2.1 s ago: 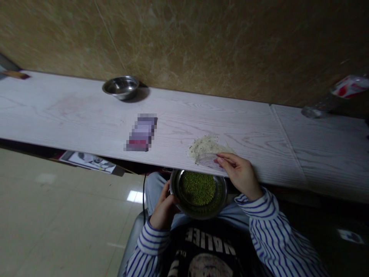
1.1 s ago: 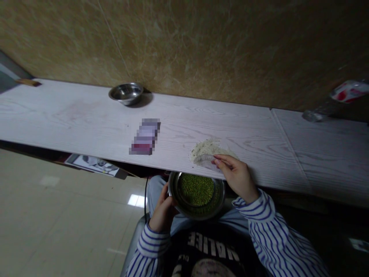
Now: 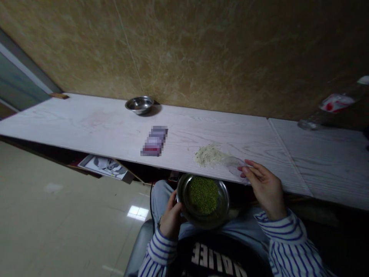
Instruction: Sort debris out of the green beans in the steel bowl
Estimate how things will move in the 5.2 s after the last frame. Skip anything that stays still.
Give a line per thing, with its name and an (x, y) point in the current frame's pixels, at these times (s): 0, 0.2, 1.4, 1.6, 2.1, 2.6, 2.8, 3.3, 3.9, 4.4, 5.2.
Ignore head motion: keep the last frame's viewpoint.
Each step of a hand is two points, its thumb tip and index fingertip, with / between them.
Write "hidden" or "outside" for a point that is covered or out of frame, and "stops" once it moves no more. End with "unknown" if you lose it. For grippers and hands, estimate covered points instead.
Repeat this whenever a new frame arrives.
steel bowl of green mung beans: (202, 200) (201, 200) (196, 195) (195, 194) (197, 193) (200, 194) (201, 194) (202, 194) (202, 194) (194, 193) (201, 193)
clear plastic protractor: (237, 167) (243, 169) (221, 136) (212, 137) (197, 147) (198, 154) (200, 154) (207, 156) (214, 144) (198, 164) (210, 154)
pile of white rice mixed with beans: (212, 156) (212, 156) (212, 156) (212, 156) (212, 156) (215, 157) (216, 157) (218, 157) (217, 157) (219, 154) (221, 150)
right hand: (242, 167)/(243, 162) (251, 172)/(253, 164) (223, 135)/(223, 133) (215, 135)/(212, 133) (200, 142)/(196, 141) (201, 147)/(195, 148) (203, 147)/(197, 148) (209, 148)/(204, 149) (221, 144)/(218, 140) (206, 171)/(200, 164) (217, 160)/(212, 155)

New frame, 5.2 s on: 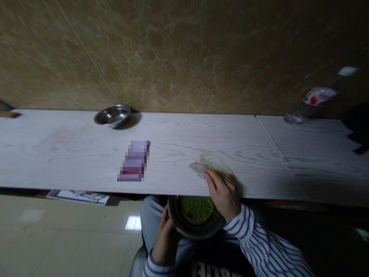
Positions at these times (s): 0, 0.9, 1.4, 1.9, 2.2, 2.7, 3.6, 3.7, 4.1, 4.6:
clear plastic protractor: (199, 170) (205, 163) (199, 166) (197, 166) (196, 171) (195, 167) (199, 177) (202, 174) (199, 181) (213, 184)
pile of white rice mixed with beans: (212, 165) (204, 169) (201, 169) (199, 169) (199, 167) (198, 168) (200, 168) (200, 168) (202, 169) (206, 169)
right hand: (209, 176)/(202, 170) (213, 165)/(210, 160) (207, 167)/(203, 163) (205, 167)/(201, 163) (205, 171)/(201, 168) (204, 167)/(199, 165) (210, 175)/(205, 173) (212, 174)/(207, 172) (212, 181)/(208, 179) (225, 186)/(223, 183)

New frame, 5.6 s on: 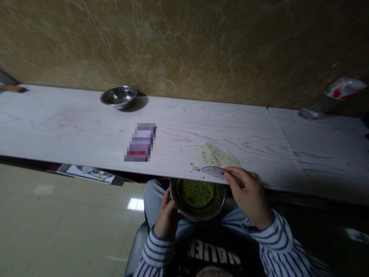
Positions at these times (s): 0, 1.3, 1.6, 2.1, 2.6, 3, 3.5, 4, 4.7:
clear plastic protractor: (214, 172) (210, 173) (208, 171) (209, 168) (208, 171) (207, 172) (207, 170) (204, 171) (208, 167)
right hand: (225, 174)/(223, 170) (221, 172)/(218, 170) (221, 173)/(217, 170) (221, 170)/(218, 167) (220, 171)/(217, 169) (219, 172)/(216, 170) (218, 171)/(215, 168) (216, 171)/(213, 169) (220, 169)/(217, 166)

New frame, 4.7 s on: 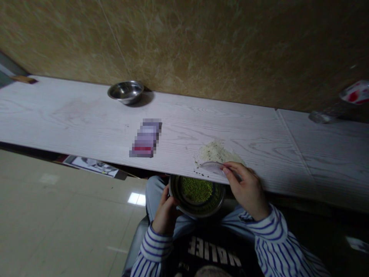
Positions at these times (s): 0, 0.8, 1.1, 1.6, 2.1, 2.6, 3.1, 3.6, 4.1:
clear plastic protractor: (213, 167) (209, 169) (205, 170) (202, 174) (216, 167) (207, 166) (210, 171) (208, 169) (206, 171)
right hand: (225, 169)/(222, 166) (221, 170)/(217, 168) (218, 170)/(214, 168) (214, 172)/(210, 171) (227, 170)/(225, 166) (218, 168)/(216, 164) (220, 173)/(219, 169) (219, 172)/(218, 167) (217, 173)/(216, 169)

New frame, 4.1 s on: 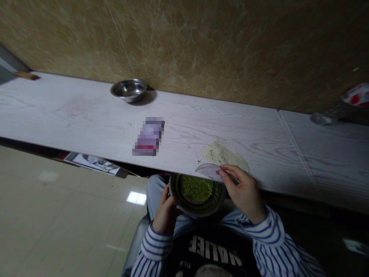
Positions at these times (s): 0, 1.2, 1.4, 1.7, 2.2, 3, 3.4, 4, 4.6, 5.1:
clear plastic protractor: (209, 170) (206, 172) (204, 170) (198, 170) (202, 167) (217, 165) (214, 164) (210, 163) (206, 165) (205, 165)
right hand: (220, 172)/(218, 168) (218, 173)/(215, 170) (215, 174)/(213, 170) (208, 178)/(205, 171) (211, 175)/(209, 167) (226, 172)/(224, 165) (224, 171)/(222, 164) (221, 168)/(216, 162) (219, 169)/(213, 164) (217, 167)/(211, 162)

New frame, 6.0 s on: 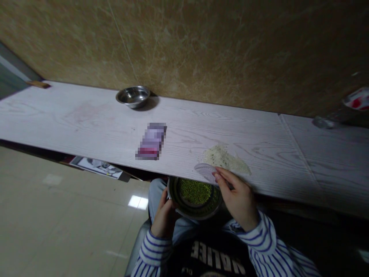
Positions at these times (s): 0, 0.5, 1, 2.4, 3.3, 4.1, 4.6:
steel bowl of green mung beans: (195, 196) (197, 198) (202, 200) (210, 201) (208, 200) (199, 198) (207, 202)
clear plastic protractor: (206, 171) (215, 163) (220, 169) (235, 160) (224, 168) (212, 174) (230, 169)
left hand: (178, 201)/(174, 185) (181, 200)/(177, 184) (186, 199)/(182, 185) (194, 200)/(188, 184) (191, 200)/(186, 183) (184, 200)/(178, 182) (191, 201)/(184, 184)
right hand: (216, 176)/(210, 169) (225, 166)/(220, 161) (231, 171)/(226, 168) (243, 161)/(239, 156) (236, 170)/(230, 165) (225, 173)/(218, 170) (242, 169)/(234, 166)

